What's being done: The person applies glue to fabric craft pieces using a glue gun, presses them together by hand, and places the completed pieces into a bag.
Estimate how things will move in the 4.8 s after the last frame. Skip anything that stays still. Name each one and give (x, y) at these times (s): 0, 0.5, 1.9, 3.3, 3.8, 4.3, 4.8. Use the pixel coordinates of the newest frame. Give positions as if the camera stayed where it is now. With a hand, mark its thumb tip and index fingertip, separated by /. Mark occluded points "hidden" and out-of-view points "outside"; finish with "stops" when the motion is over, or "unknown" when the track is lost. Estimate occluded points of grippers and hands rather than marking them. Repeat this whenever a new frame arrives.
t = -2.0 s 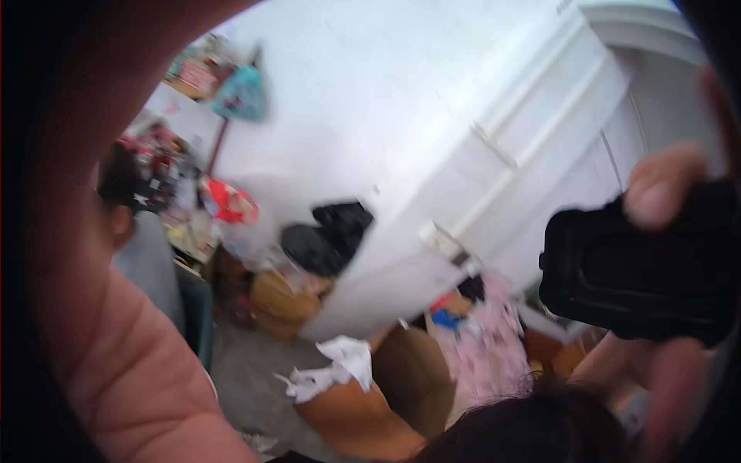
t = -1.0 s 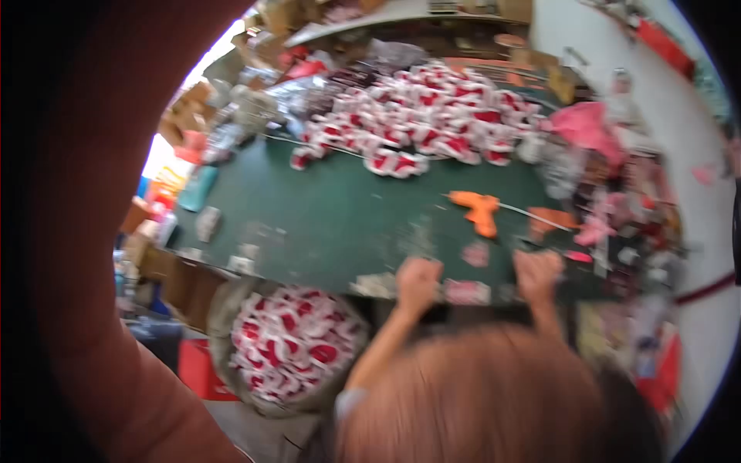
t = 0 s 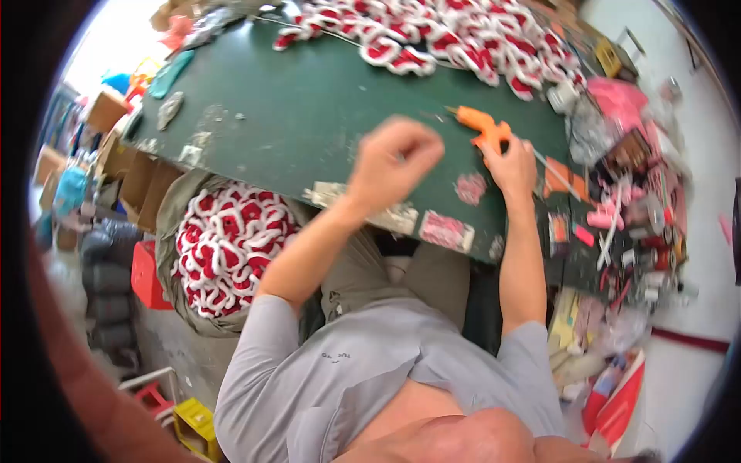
orange glue gun: (485, 127) hidden hidden (102, 396) (89, 380) hidden hidden
red scrunchie with white trim: (411, 61) (411, 61) (157, 167) (211, 275) (189, 261) (105, 250) (95, 267)
right hand: (499, 142)/(522, 134) (712, 108)/(715, 112) unknown

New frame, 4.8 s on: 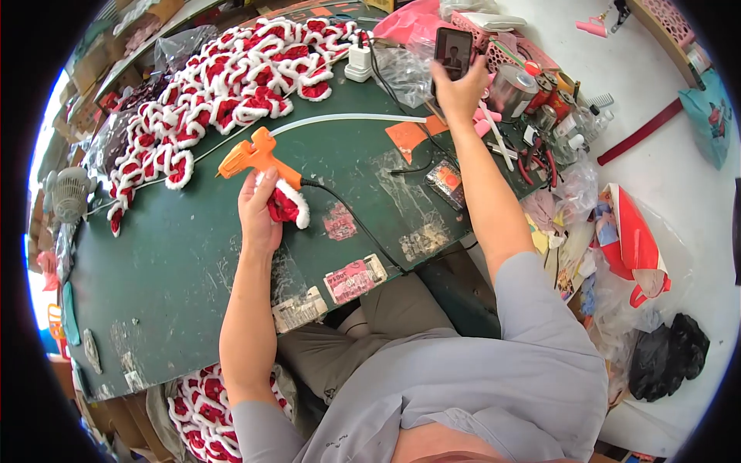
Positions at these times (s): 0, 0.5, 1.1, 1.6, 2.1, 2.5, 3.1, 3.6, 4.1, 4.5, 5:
orange glue gun: (257, 156) (225, 175) (287, 141) (314, 160) (317, 174) (326, 179) (328, 194) (323, 204) (334, 205) (331, 212) (312, 214)
red scrunchie with white trim: (287, 204) (264, 214) (280, 212) (282, 215) (293, 234) (318, 252) (323, 261) (295, 243) (304, 262) (305, 262) (292, 266)
left hand: (270, 169)/(273, 162) (243, 186)/(245, 175) (276, 207)/(269, 190) (259, 211)/(259, 204) (278, 222)/(272, 206) (311, 239)/(301, 213) (316, 254)/(308, 222) (277, 241)/(273, 225) (296, 257)/(297, 239) (291, 271)/(285, 249) (272, 262)/(272, 250)
right hand: (431, 64)/(485, 57) (277, 186)/(282, 158) (276, 172)/(275, 163) (296, 200)/(304, 184) (309, 211)/(313, 192) (312, 212)/(322, 201) (317, 228)/(326, 216) (310, 241)/(312, 222) (316, 238)/(322, 222) (316, 247)/(319, 228) (302, 243)/(303, 226)

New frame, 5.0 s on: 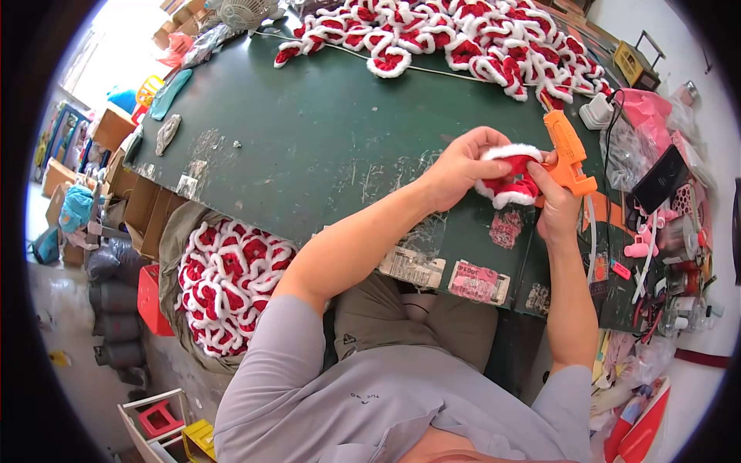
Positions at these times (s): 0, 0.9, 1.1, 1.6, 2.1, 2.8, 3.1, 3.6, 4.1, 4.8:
orange glue gun: (566, 154) (610, 158) (618, 158) (620, 154) (625, 155) (622, 154) (618, 153) (620, 154) stops
red scrunchie with white trim: (511, 176) (574, 167) (581, 167) (594, 166) (593, 161) (595, 167) (594, 157) (594, 160) stops
left hand: (509, 155)/(508, 146) (575, 154)/(576, 154) (580, 154)/(583, 153) (594, 157)/(597, 148) (590, 146)/(587, 138) (598, 152)/(595, 148) (595, 149)/(590, 143) (592, 155)/(586, 139) (591, 153)/(594, 141) (596, 153)/(594, 141)
right hand: (534, 167)/(547, 156) (589, 165)/(597, 161) (598, 163)/(605, 159) (604, 162)/(610, 157) (607, 159)/(614, 155) (606, 162)/(611, 155) (603, 160)/(607, 155) (603, 161)/(609, 157) (613, 156)/(618, 155) (611, 158)/(615, 156)

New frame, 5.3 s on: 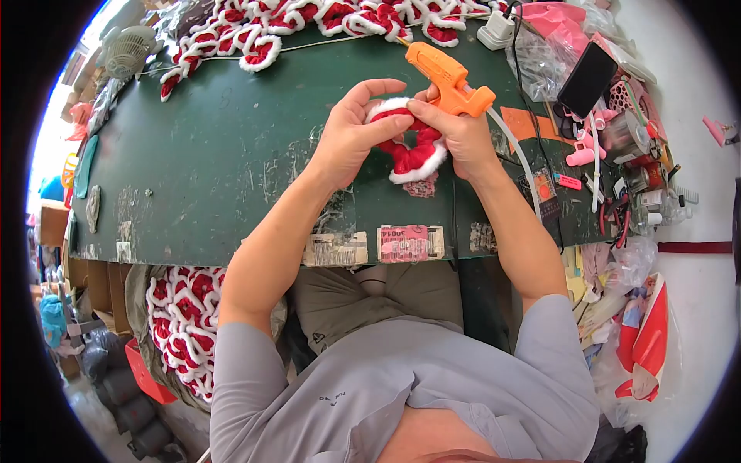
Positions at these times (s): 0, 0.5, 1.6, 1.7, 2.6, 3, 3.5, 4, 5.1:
orange glue gun: (447, 81) (448, 81) (461, 76) (462, 77) (446, 83) (455, 82) (467, 81) (440, 100) (435, 105)
red scrunchie with white trim: (409, 141) (412, 150) (395, 117) (392, 116) (394, 140) (404, 137) (380, 122) (348, 112) (342, 114)
left hand: (403, 117)/(400, 88) (411, 137)/(404, 83) (387, 101)/(383, 90) (373, 92)/(379, 72) (411, 133)/(403, 85) (417, 133)/(415, 100) (384, 113)/(391, 96) (348, 101)/(358, 76) (343, 106)/(354, 78)
right hand: (418, 108)/(430, 96) (413, 110)/(424, 101) (426, 107)/(442, 89) (426, 109)/(442, 90) (414, 117)/(426, 103) (422, 110)/(434, 98) (456, 85)/(438, 88) (428, 113)/(416, 110) (420, 116)/(412, 112)

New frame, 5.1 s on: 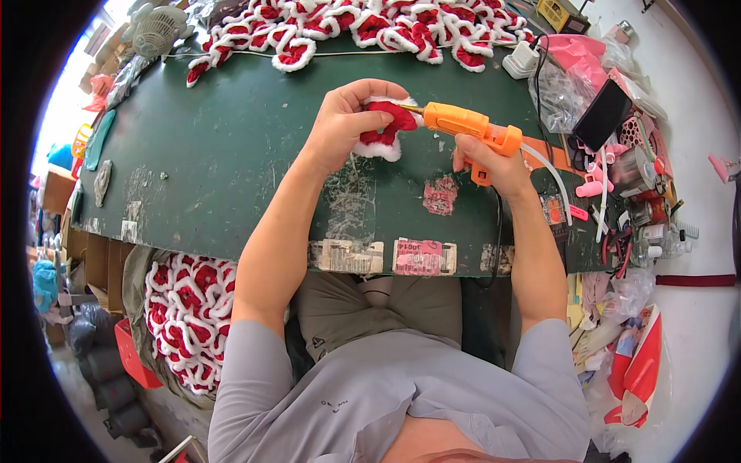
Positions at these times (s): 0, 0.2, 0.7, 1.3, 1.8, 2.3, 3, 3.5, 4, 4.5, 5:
orange glue gun: (471, 130) (471, 130) (469, 133) (468, 133) (470, 134) (500, 117) (511, 116) (486, 132) (472, 142) (469, 143) (483, 131)
red scrunchie with white trim: (386, 126) (386, 127) (385, 130) (384, 131) (382, 128) (396, 127) (436, 146) (401, 182) (142, 311) hidden hidden
left hand: (388, 119)/(400, 94) (389, 118)/(401, 94) (390, 120)/(403, 98) (390, 121)/(403, 99) (386, 117)/(397, 93) (393, 104)/(405, 84) (429, 121)/(426, 87) (402, 169)/(396, 128) (135, 312)/(126, 308) (186, 332)/(182, 324) (406, 308)/(407, 298)
right hand: (458, 139)/(449, 133) (460, 140)/(448, 134) (457, 144)/(445, 136) (455, 144)/(443, 135) (457, 145)/(445, 135) (472, 132)/(476, 142) (474, 131)/(489, 128) (457, 141)/(459, 141) (448, 154)/(449, 152) (444, 155)/(447, 153) (458, 142)/(459, 141)

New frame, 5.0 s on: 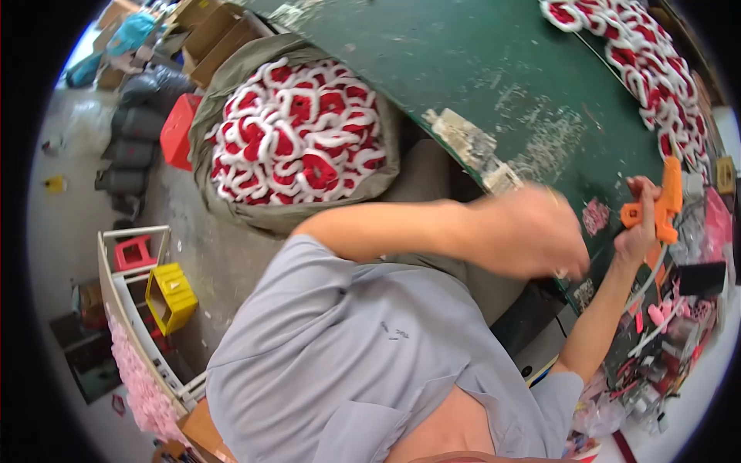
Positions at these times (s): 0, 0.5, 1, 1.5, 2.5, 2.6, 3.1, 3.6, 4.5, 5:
orange glue gun: (666, 201) (666, 190) (659, 184) stops
white fan power cord: (602, 45) (602, 45) (602, 45) (602, 45) outside outside (565, 1) (608, 24) (601, 20) (601, 20)
bunch of red and white scrunchies: hidden hidden outside outside (576, 91) stops
left hand: (566, 274)/(574, 267) (400, 190)/(412, 168) outside outside outside outside (635, 54)/(619, 43) unknown
right hand: (645, 190)/(646, 190) (647, 179)/(651, 183) (642, 173)/(642, 177) unknown

